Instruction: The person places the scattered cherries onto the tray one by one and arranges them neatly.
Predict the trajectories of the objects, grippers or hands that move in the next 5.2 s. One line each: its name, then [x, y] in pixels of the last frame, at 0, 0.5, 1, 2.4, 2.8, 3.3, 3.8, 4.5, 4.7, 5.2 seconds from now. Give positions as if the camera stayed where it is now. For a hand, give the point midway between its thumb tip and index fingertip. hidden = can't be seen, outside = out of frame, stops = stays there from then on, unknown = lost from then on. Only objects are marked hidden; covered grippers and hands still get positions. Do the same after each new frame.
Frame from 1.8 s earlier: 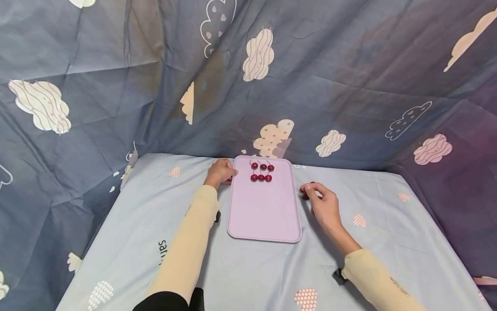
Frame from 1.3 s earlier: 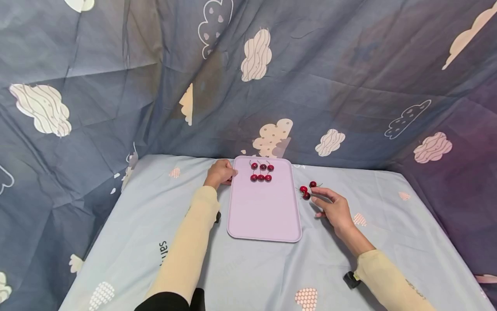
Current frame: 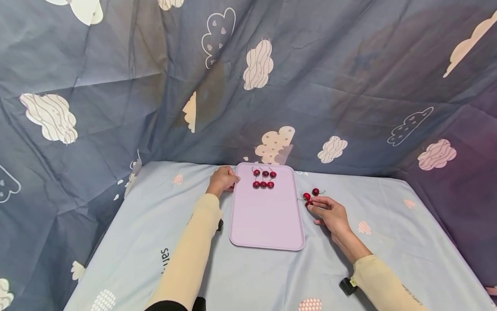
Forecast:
dark red cherry: [309, 204] [310, 205] [298, 200] [254, 199] stops
right hand: [318, 202] [319, 203] [306, 200] [263, 199] [263, 198] [264, 197] [266, 197] [307, 190] [316, 189] [328, 192]

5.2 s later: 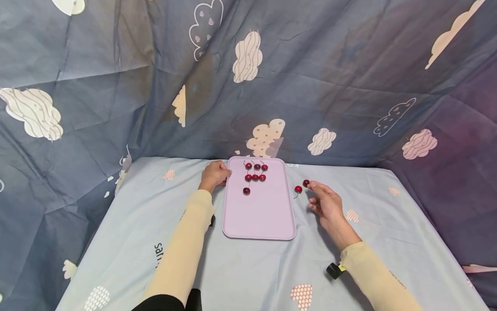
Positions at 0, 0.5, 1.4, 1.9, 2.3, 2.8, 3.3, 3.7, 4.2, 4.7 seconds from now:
red cherry: [306, 183] [306, 183] [305, 181] [306, 181] [308, 181] [286, 178] [266, 184] [256, 194] stops
right hand: [318, 183] [318, 182] [312, 182] [314, 182] [317, 182] [294, 179] [273, 184] [265, 194] [263, 192] [263, 190]

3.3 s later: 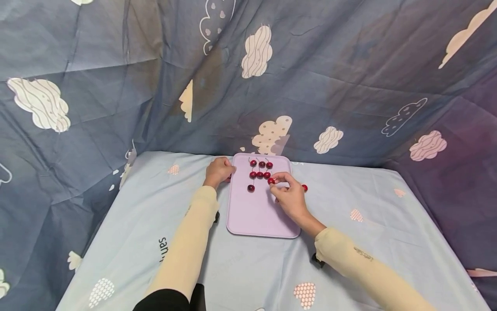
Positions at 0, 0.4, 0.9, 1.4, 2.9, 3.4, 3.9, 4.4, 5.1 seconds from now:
red cherry: [271, 181] [261, 192] [261, 189] stops
bright red cherry: [304, 187] [304, 187] [304, 187] [304, 187] [304, 187] [302, 186] [302, 187] [303, 188] [288, 178]
right hand: [279, 182] [270, 192] [268, 190] [268, 188] [314, 179] [314, 182] [310, 184] [311, 184] [296, 176]

